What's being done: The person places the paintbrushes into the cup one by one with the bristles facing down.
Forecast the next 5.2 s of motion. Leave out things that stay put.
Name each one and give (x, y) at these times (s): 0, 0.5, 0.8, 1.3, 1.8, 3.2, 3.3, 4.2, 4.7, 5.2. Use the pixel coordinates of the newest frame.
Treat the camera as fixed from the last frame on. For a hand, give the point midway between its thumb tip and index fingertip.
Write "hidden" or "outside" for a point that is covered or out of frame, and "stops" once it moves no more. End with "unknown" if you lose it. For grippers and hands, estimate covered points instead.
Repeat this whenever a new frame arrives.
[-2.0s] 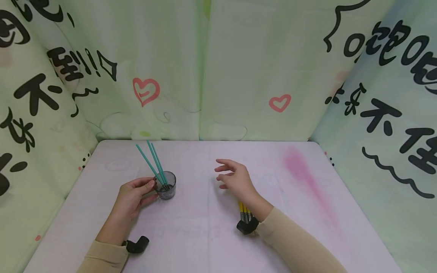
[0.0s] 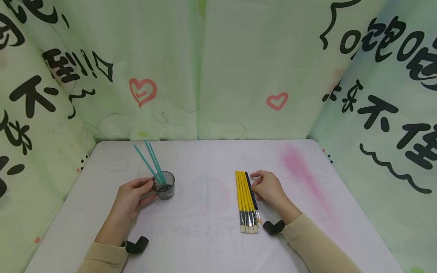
thin dark blue paintbrush: (253, 197) (254, 197) (254, 197) (255, 195) (256, 194) (229, 184) (225, 183) (200, 176) (186, 167) (176, 158)
right hand: (257, 181) (258, 181) (257, 179) (257, 179) (257, 178) (232, 166) (227, 165) (206, 158) (194, 150) (186, 142)

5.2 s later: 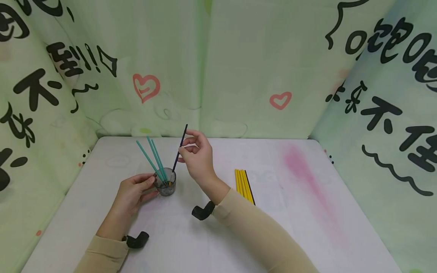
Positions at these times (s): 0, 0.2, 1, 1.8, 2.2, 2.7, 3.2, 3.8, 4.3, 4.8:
thin dark blue paintbrush: (178, 155) (175, 155) (170, 163) (162, 163) stops
right hand: (189, 140) (185, 140) (176, 151) (178, 160) (187, 161) (201, 161) (215, 163) (229, 168) (241, 169) (250, 171)

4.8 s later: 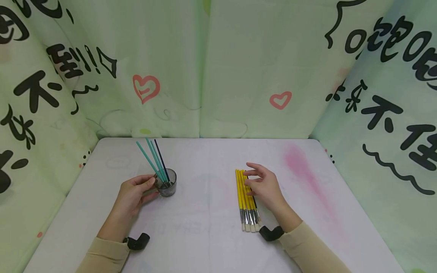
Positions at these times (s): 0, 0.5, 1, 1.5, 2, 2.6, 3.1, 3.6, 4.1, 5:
thin dark blue paintbrush: (254, 199) (254, 199) (254, 199) (252, 196) (254, 195) (255, 194) (254, 191) (248, 185) (234, 180) (206, 169)
right hand: (250, 171) (257, 175) (256, 180) (257, 181) (257, 181) (257, 180) (256, 178) (250, 171) (238, 165) (212, 157)

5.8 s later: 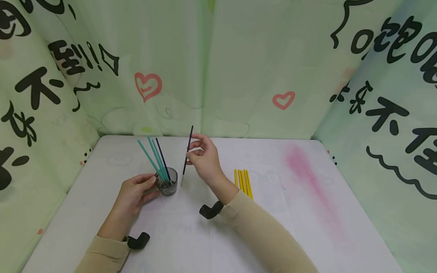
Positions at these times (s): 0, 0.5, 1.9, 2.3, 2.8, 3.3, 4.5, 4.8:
thin dark blue paintbrush: (186, 156) (178, 153) (166, 163) stops
right hand: (195, 144) (187, 142) (183, 158) (198, 157) (217, 159) (230, 162) (253, 172) (256, 177)

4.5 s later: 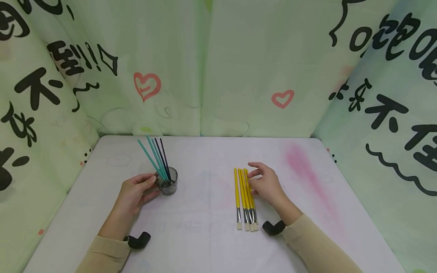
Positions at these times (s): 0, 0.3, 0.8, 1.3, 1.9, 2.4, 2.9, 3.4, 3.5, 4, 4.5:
yellow paintbrush: (251, 199) (251, 199) (251, 199) (252, 198) (252, 197) (250, 192) (241, 186) (228, 181) (225, 180) (211, 178) (195, 170)
right hand: (253, 171) (256, 176) (255, 179) (255, 179) (254, 178) (251, 176) (243, 169) (232, 164) (229, 163) (218, 161) (204, 153)

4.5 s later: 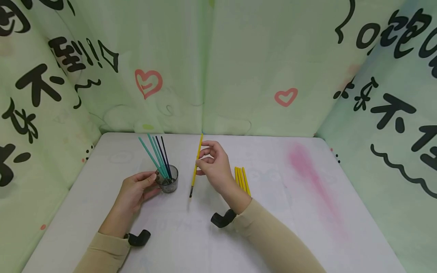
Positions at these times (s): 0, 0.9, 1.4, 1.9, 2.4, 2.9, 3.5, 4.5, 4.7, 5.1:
yellow paintbrush: (195, 168) (182, 155) (175, 160) (172, 162) (168, 160) stops
right hand: (205, 152) (194, 139) (184, 146) (179, 149) (182, 155) (192, 156) (203, 159) (229, 162) (234, 162) (251, 162)

